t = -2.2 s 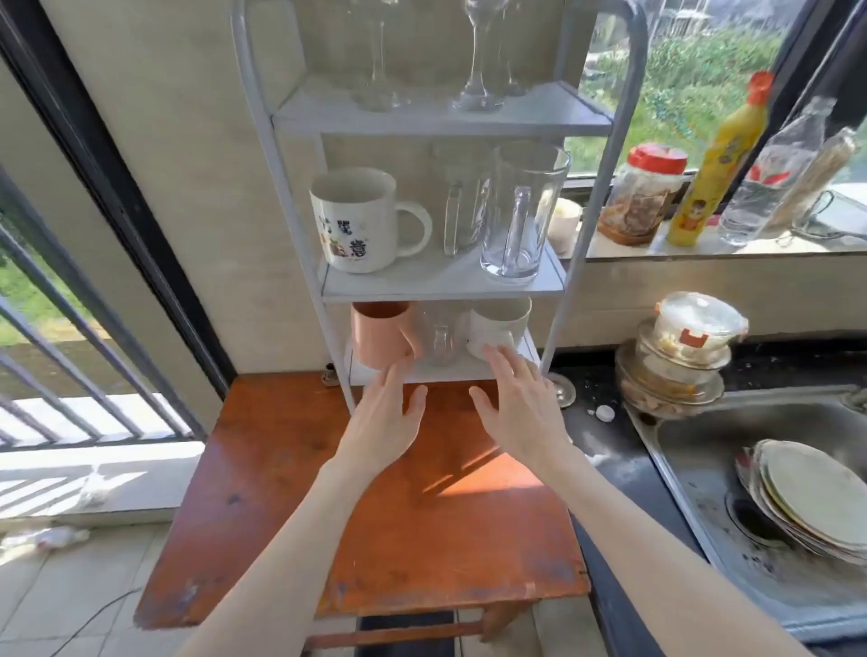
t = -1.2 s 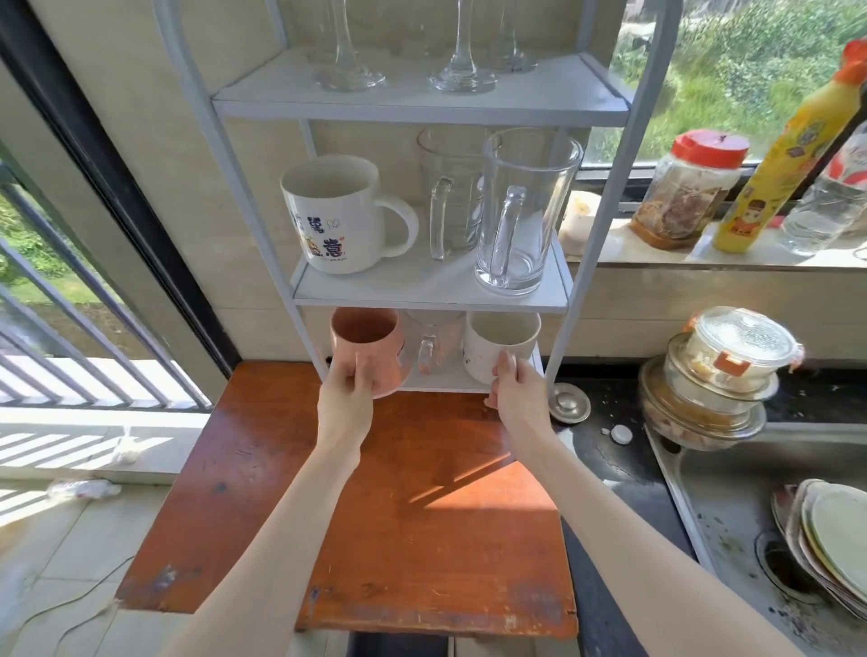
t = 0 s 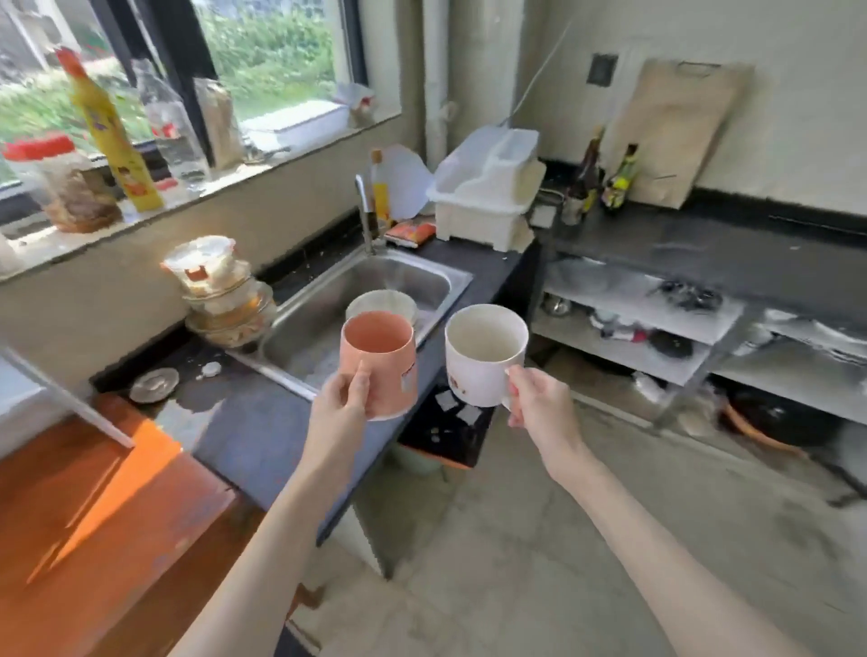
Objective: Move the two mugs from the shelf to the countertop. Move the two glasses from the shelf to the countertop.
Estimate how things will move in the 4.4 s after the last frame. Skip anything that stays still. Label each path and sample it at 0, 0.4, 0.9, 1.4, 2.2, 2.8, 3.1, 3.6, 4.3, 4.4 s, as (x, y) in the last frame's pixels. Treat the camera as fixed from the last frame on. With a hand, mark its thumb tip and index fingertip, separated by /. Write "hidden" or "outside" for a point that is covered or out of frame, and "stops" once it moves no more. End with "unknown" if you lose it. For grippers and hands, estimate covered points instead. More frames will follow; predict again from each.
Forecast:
pink ceramic mug: (379, 363) (723, 319) (853, 256) (863, 207) (828, 185) (820, 187) (819, 188) (848, 159) hidden hidden
small white mug with orange print: (485, 354) (848, 323) outside outside (859, 192) (848, 199) (846, 201) outside hidden hidden
left hand: (363, 366)/(374, 390) (682, 323)/(685, 345) (816, 263)/(821, 279) (834, 217)/(836, 228) (801, 204)/(804, 210) (792, 210)/(795, 215) (797, 206)/(783, 216) (782, 181)/(763, 169) (703, 259)/(668, 243) (692, 280)/(656, 266)
right hand: (510, 367)/(516, 397) (852, 348)/outside outside outside (848, 216)/(845, 216) (837, 222)/(825, 224) (838, 220)/(829, 229) (817, 176)/(817, 167) (713, 231)/(680, 204) (701, 244)/(664, 215)

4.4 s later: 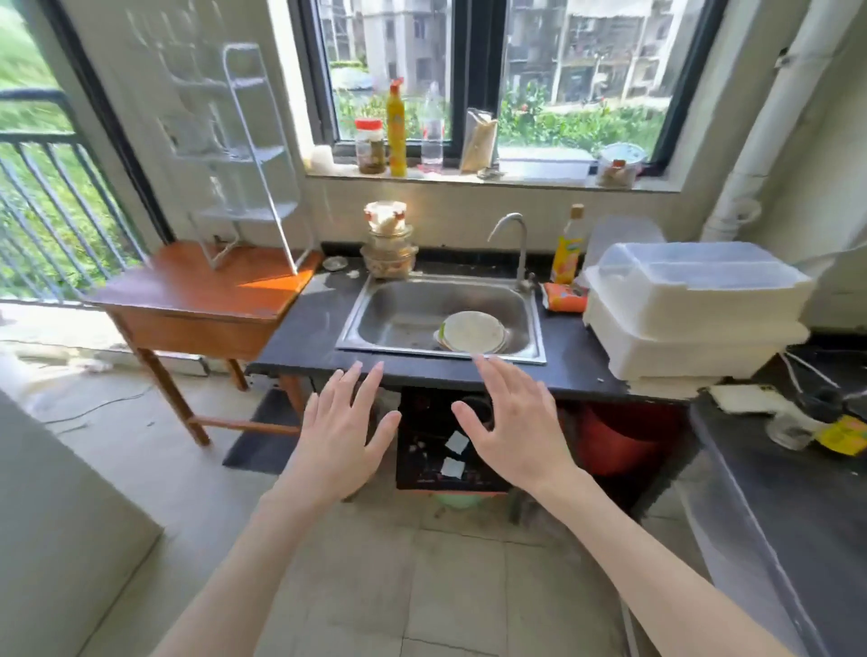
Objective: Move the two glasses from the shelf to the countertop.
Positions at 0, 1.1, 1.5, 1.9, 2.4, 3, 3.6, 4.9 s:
ribbed glass mug: (219, 194) (219, 194) (219, 194) (219, 194) (223, 189) (181, 192) (208, 208) outside
tall smooth glass mug: (217, 133) (217, 133) (217, 133) (217, 133) (216, 116) (194, 137) (247, 216) hidden
left hand: (391, 407)/(375, 358) (153, 242)/(149, 229) (166, 215)/(168, 203) (192, 193)/(196, 189) (219, 188)/(221, 195) (180, 194)/(174, 197) (216, 203)/(198, 211) outside
right hand: (455, 402)/(474, 349) (201, 227)/(217, 204) (192, 186)/(212, 174) (201, 141)/(214, 131) (205, 119)/(201, 124) (205, 130)/(199, 142) (263, 209)/(239, 226) unknown

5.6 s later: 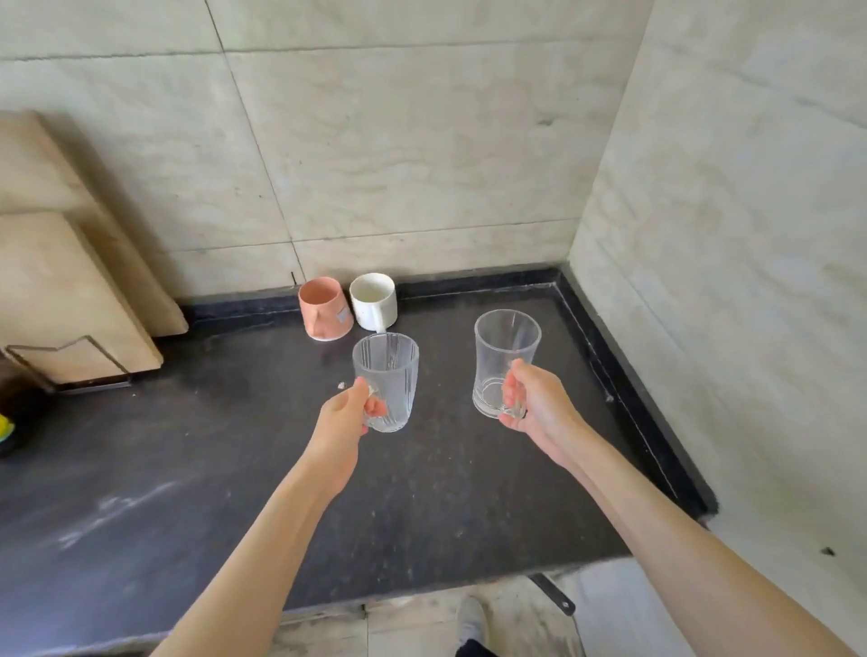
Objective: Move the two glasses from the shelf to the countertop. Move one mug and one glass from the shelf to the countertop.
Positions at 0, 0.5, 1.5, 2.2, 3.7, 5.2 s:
ribbed glass mug: (386, 381) (428, 316) (423, 286) stops
tall smooth glass mug: (504, 362) (490, 309) (464, 284) stops
left hand: (363, 380)/(382, 407) (416, 319)/(428, 338) (424, 290)/(439, 298) (381, 305)/(364, 274) unknown
right hand: (509, 381)/(515, 393) (491, 314)/(485, 320) (463, 287)/(458, 294) (431, 288)/(435, 258) unknown

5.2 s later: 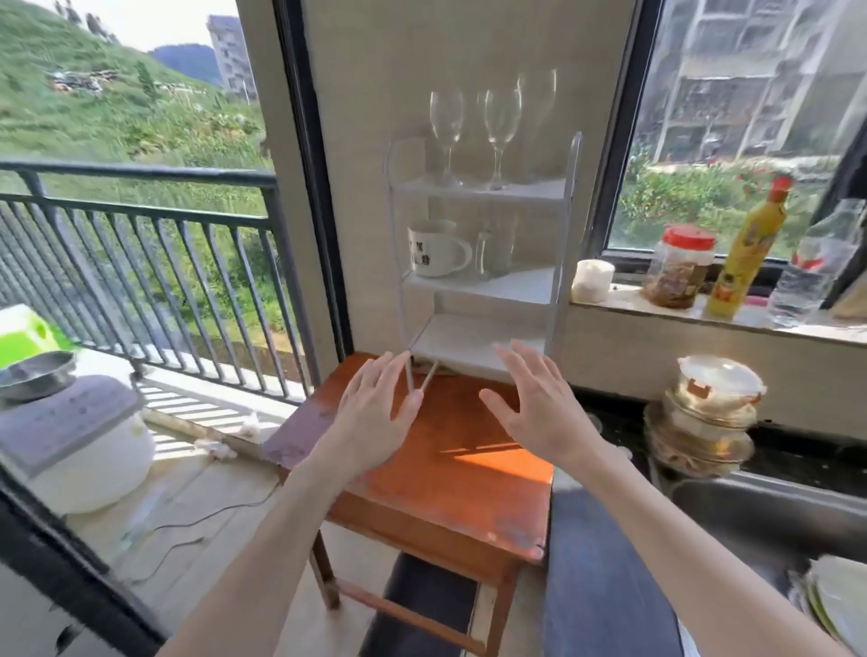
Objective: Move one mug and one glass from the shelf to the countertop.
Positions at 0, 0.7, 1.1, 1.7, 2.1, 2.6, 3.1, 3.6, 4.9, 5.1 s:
wide white mug with black characters: (433, 248) (433, 248) (431, 244) (425, 273) (488, 361) outside hidden hidden hidden hidden
grid-patterned glass mug: (496, 244) (496, 244) (496, 242) (480, 271) (588, 414) hidden hidden hidden hidden hidden
left hand: (418, 387)/(406, 348) (455, 260)/(458, 255) (457, 240)/(471, 242) (413, 268)/(416, 287) (463, 364)/(449, 383) outside unknown
right hand: (481, 388)/(495, 340) (487, 255)/(480, 244) (479, 238)/(467, 247) (486, 268)/(482, 287) (597, 432)/(584, 452) unknown

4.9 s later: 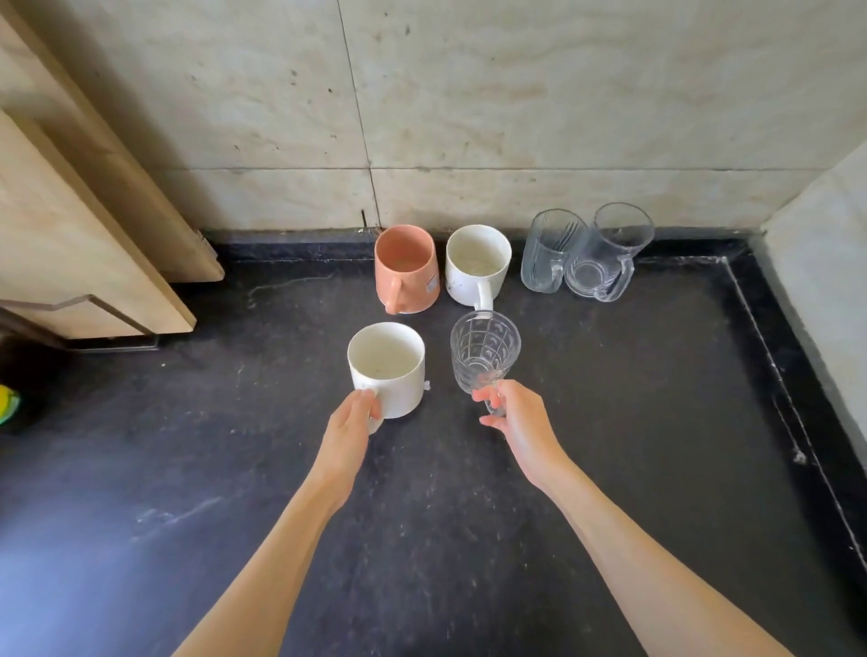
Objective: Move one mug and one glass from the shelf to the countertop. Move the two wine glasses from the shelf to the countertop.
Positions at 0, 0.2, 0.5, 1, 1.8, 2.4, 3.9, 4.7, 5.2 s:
wide white mug with black characters: (387, 368) (391, 353) stops
grid-patterned glass mug: (484, 352) (478, 342) (478, 338) (469, 340) stops
left hand: (370, 400)/(371, 419) (374, 378)/(385, 403) (382, 370)/(400, 388) (361, 407)/(345, 345) outside unknown
right hand: (495, 403)/(481, 413) (490, 389)/(480, 397) (485, 383)/(472, 390) (480, 380)/(504, 354) outside unknown

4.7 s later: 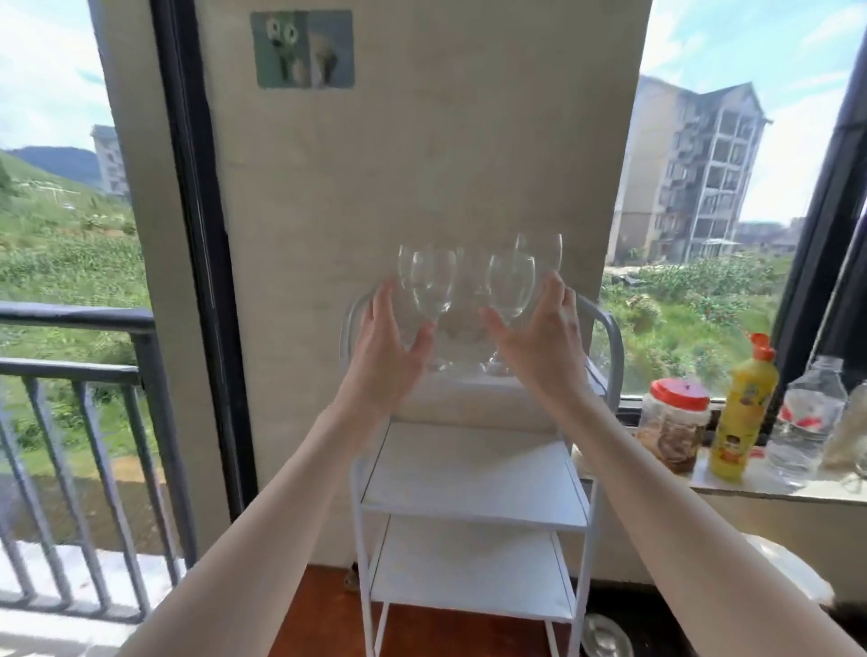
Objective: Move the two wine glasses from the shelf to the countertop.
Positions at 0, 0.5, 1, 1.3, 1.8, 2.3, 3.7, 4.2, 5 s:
small wine glass: (433, 301) (435, 304) (583, 420) outside hidden hidden hidden hidden hidden
small wine glass: (508, 306) (512, 310) (737, 438) hidden hidden hidden hidden hidden hidden
left hand: (432, 319)/(393, 275) (458, 276)/(410, 254) (684, 393)/(654, 352) unknown
right hand: (483, 307)/(543, 267) (476, 280)/(522, 266) (721, 390)/(782, 340) unknown

